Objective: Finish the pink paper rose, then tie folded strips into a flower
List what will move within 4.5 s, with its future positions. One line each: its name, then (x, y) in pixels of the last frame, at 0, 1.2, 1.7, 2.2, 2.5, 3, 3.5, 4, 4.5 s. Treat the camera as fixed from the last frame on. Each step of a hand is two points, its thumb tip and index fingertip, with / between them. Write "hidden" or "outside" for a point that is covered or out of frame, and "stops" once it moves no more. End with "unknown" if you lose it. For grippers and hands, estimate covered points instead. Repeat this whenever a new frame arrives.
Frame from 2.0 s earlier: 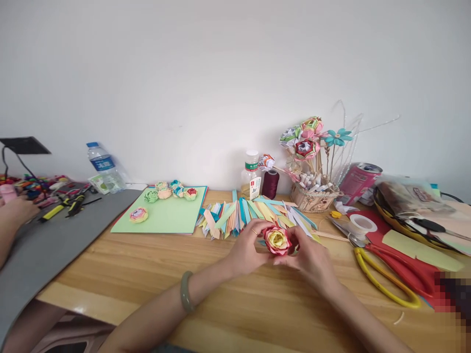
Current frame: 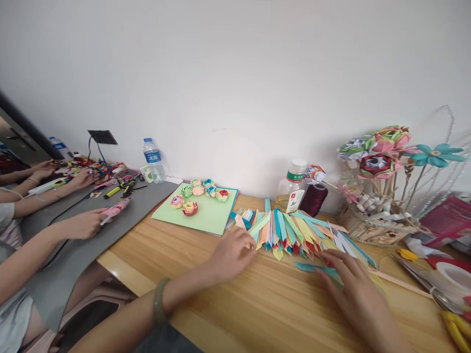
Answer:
pink-red paper rose with yellow center: (190, 208) (186, 199) stops
light green folded paper strip: hidden hidden hidden hidden hidden (289, 231) (288, 225) (293, 264) (293, 264)
left hand: (253, 250)/(255, 251) (200, 217)/(201, 209) (270, 244)/(266, 213) (271, 214)/(274, 205) (279, 227)/(271, 205) (278, 234)/(281, 212) (276, 222)/(282, 203) (277, 214)/(290, 210) (282, 206)/(288, 199)
right hand: (318, 270)/(317, 254) (317, 265)/(318, 247) (330, 265)/(318, 248) (338, 252)/(341, 232) (324, 257)/(339, 236) (314, 244)/(316, 224) (335, 244)/(329, 224) (324, 256)/(327, 226) (345, 230)/(338, 224)

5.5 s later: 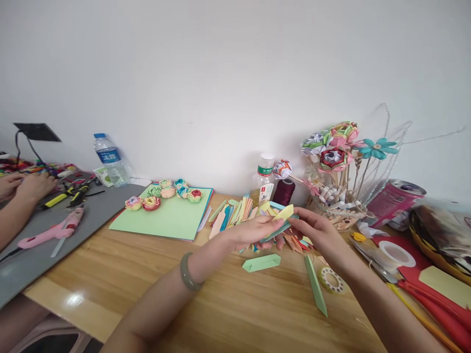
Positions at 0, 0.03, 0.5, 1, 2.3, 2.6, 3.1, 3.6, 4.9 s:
pile of colorful folded paper strips: (254, 218) (254, 218) (254, 218) (254, 218) (254, 218) (254, 218) (254, 218) (254, 218) (263, 228)
yellow folded paper strip: (283, 214) (283, 213) (285, 225) (293, 231) (279, 228) (285, 225) (288, 221) (287, 215) (285, 215)
blue folded paper strip: (277, 231) (277, 230) (292, 233) (277, 220) hidden hidden hidden hidden hidden
left hand: (287, 220)/(290, 238) (287, 219)/(289, 238) (298, 243)/(291, 250) (283, 224)/(286, 230) (289, 222)/(291, 238) (294, 241)/(291, 248) (293, 231)/(287, 243) (270, 222)/(265, 233) (253, 205)/(256, 213)
right hand: (287, 217)/(279, 217) (287, 216)/(279, 215) (291, 217)/(285, 219) (305, 216)/(303, 214) (290, 214)/(297, 218) (290, 215)/(295, 214) (288, 221)/(283, 212) (294, 212)/(292, 209) (307, 212)/(303, 212)

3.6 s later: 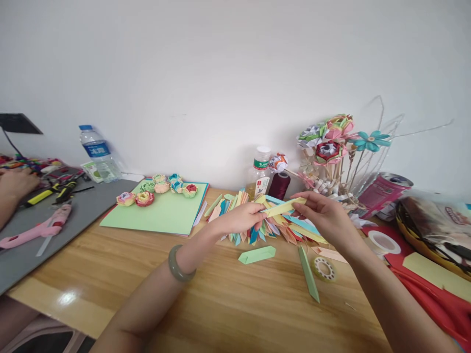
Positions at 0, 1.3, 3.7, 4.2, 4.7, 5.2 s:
pile of colorful folded paper strips: (259, 221) (259, 221) (253, 224) (255, 238) (263, 239) (247, 224)
left hand: (267, 215)/(261, 225) (249, 198)/(252, 206) unknown
right hand: (290, 204)/(288, 202) (302, 204)/(298, 205) (279, 224)/(289, 209) (295, 230)/(289, 216) (314, 209)/(310, 204) (309, 237)/(305, 218)

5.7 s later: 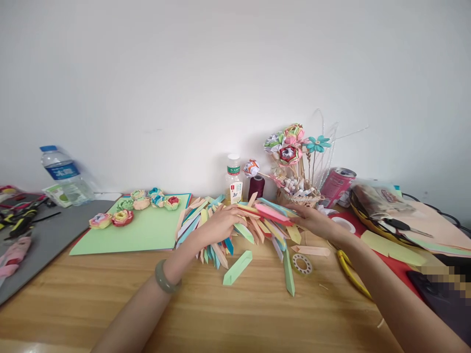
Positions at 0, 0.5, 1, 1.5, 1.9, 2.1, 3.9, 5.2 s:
pile of colorful folded paper strips: (235, 227) (234, 228) (232, 226) (231, 227) (230, 227) (228, 227) (227, 230) (226, 236)
left hand: (230, 225)/(248, 228) (236, 217)/(239, 202) (238, 226)/(247, 209) (239, 217)/(243, 205) (234, 209)/(238, 201) (244, 212)/(248, 209) unknown
right hand: (289, 216)/(280, 209) (286, 222)/(285, 227) (277, 233)/(271, 230) (279, 230)/(276, 230) (300, 216)/(293, 210) (303, 210)/(296, 205) (245, 230)/(241, 208) (283, 216)/(282, 218)

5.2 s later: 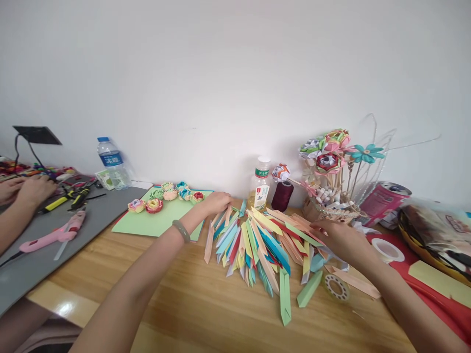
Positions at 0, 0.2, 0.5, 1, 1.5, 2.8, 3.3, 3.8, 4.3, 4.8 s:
light blue folded paper strip: (243, 208) (243, 208) (243, 208) (265, 204) (266, 209) (263, 205) (282, 224) hidden hidden hidden
left hand: (226, 205)/(231, 207) (230, 200)/(235, 200) (243, 206)/(243, 200) (258, 204)/(260, 202) (270, 207)/(268, 208) (256, 192)/(257, 201) (257, 227)/(265, 229) (247, 229)/(252, 233) (248, 223)/(251, 225) (253, 213)/(252, 216)
right hand: (313, 228)/(310, 231) (314, 225)/(312, 228) (308, 218)/(305, 223) (277, 210)/(271, 208) (268, 210)/(267, 221) (273, 211)/(269, 214) (294, 220)/(290, 220) (283, 245)/(285, 254) (273, 241)/(276, 248) (281, 228)/(282, 235)

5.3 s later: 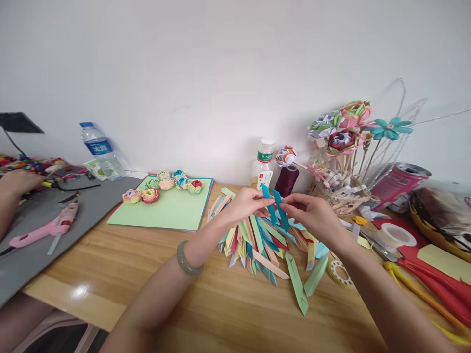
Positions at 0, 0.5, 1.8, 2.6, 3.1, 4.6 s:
teal folded paper strip: (269, 203) (271, 200) (269, 199) (254, 192) (262, 195) (269, 194)
teal folded paper strip: (281, 210) (279, 221) (276, 210) (282, 236) (279, 238) (279, 238)
sky blue folded paper strip: hidden hidden hidden (273, 209) (276, 209) (276, 195)
left hand: (280, 201)/(276, 207) (283, 206)/(281, 209) (269, 187)/(277, 196) (243, 177)/(249, 183) (261, 187)/(263, 188) (280, 199)/(279, 199)
right hand: (280, 205)/(277, 209) (277, 210)/(280, 211) (279, 217)/(270, 204) (292, 227)/(289, 230) (290, 214)/(285, 210) (282, 201)/(282, 204)

